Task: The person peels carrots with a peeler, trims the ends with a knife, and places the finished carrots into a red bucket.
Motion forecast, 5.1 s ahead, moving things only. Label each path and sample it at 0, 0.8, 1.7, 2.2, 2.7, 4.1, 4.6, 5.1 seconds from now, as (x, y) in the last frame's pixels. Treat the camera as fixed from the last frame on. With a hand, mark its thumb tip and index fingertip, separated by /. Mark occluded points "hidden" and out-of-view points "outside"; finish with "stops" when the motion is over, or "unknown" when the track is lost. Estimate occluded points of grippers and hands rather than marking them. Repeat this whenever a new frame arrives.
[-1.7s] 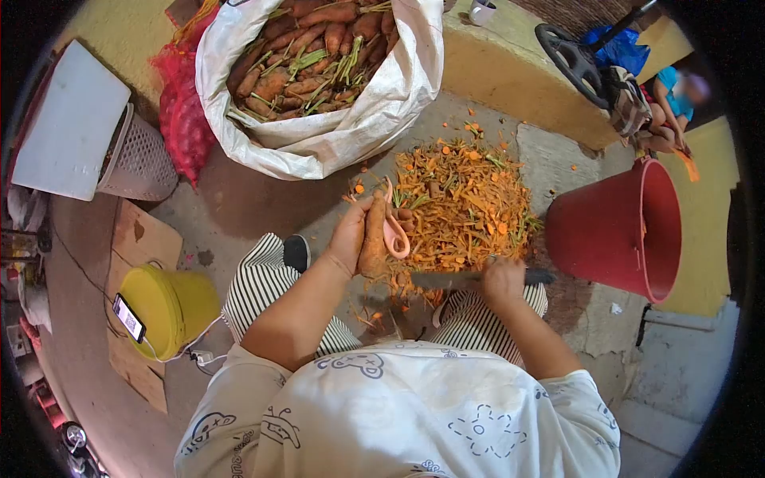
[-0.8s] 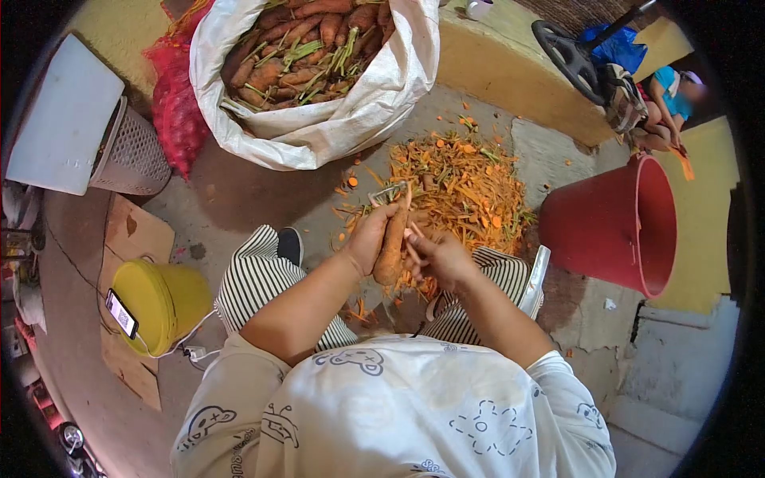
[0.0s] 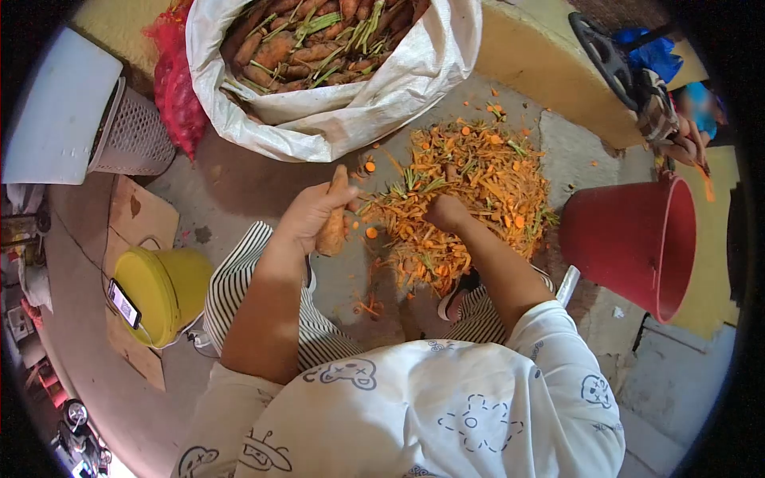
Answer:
carrot: (333, 215) hidden (399, 249) (408, 250) (410, 247) (420, 296) (438, 338) (408, 331)
pink Y-shaped peeler: hidden (334, 224) (467, 188) (472, 225) (505, 179) (458, 279) (526, 328) (549, 318)
left hand: (351, 187)/(355, 197) (343, 238)/(331, 230) (415, 217)/(418, 226) (416, 217)/(432, 226) (413, 223)/(428, 238) (442, 259)/(462, 264) (454, 308)/(469, 311) (417, 317)/(428, 313)
right hand: (425, 218)/(437, 217) (405, 224)/(413, 222) (470, 169)/(455, 181) (492, 219)/(461, 210) (499, 174)/(496, 173) (476, 266)/(470, 259) (554, 315)/(543, 309) (565, 316)/(558, 306)

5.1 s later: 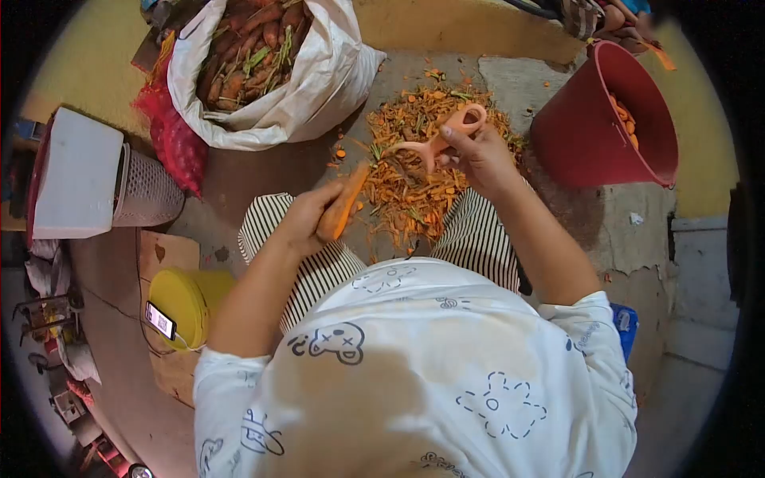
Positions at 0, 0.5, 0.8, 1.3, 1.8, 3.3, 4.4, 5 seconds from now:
carrot: (342, 204) (355, 208) (358, 203) (359, 210) (355, 211) (346, 216) (342, 215) (340, 213)
pink Y-shaped peeler: (438, 142) (429, 116) (415, 130) (421, 127) (403, 148) (373, 173) (400, 135) (367, 164)
left hand: (339, 185)/(356, 189) (347, 185)/(367, 192) (352, 183)/(372, 190) (353, 191)/(371, 196) (351, 190)/(370, 192) (344, 192)/(362, 196) (334, 198)/(353, 202) (335, 196)/(350, 200)
right hand: (445, 130)/(444, 132) (432, 107)/(434, 107) (421, 121)/(423, 122) (431, 113)/(430, 116) (421, 124)/(420, 127) (379, 155)/(379, 152) (402, 123)/(404, 125) (375, 150)/(376, 151)

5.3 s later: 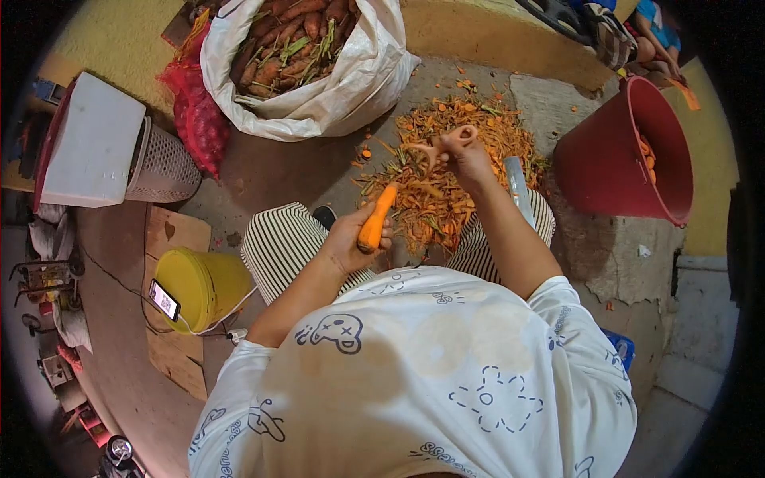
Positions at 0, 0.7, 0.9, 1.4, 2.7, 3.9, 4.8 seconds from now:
carrot: (377, 220) (382, 221) (382, 223) (377, 223) (393, 228) (378, 217) (390, 189)
pink Y-shaped peeler: (439, 147) (437, 150) (423, 163) (430, 163) (389, 247) (387, 241) (358, 200)
large knife with black handle: (520, 198) (520, 198) (520, 198) (520, 198) (430, 186) (374, 187) (418, 173)
left hand: (372, 202)/(388, 206) (383, 213)/(391, 209) (393, 223)/(390, 206) (379, 217)/(385, 212) (389, 225)/(403, 224) (372, 186)/(393, 196) (370, 193)/(375, 191)
right hand: (441, 137)/(443, 138) (443, 136)/(443, 140) (434, 144)/(434, 148) (447, 142)/(445, 147) (433, 237)/(435, 198) (377, 230)/(408, 192) (412, 179)/(416, 192)

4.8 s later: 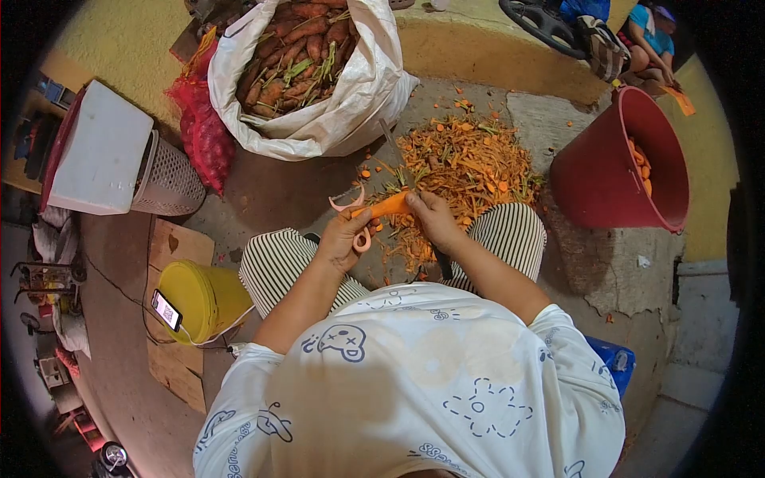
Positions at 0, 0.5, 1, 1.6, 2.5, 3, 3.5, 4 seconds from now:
carrot: (385, 207) (384, 204) (383, 213) (386, 212) (465, 170) hidden hidden hidden
pink Y-shaped peeler: (355, 217) (353, 222) (358, 234) (364, 231) (360, 210) (351, 201) (333, 167) (303, 153)
large knife with black handle: (412, 191) (427, 221) (409, 177) (413, 177) (496, 185) (585, 226) (511, 225) hidden
left hand: (366, 211)/(371, 209) (359, 201)/(366, 208) (364, 207)/(374, 219) (372, 209)/(378, 224) (380, 220)/(379, 219) (370, 208)/(369, 210) (350, 178)/(347, 174) (324, 159)/(317, 154)
right hand: (407, 198)/(412, 210) (415, 189)/(415, 209) (398, 206)/(426, 195) (401, 203)/(426, 195) (492, 162)/(485, 167) (577, 187)/(585, 185) (495, 216)/(513, 178) (370, 101)/(366, 93)

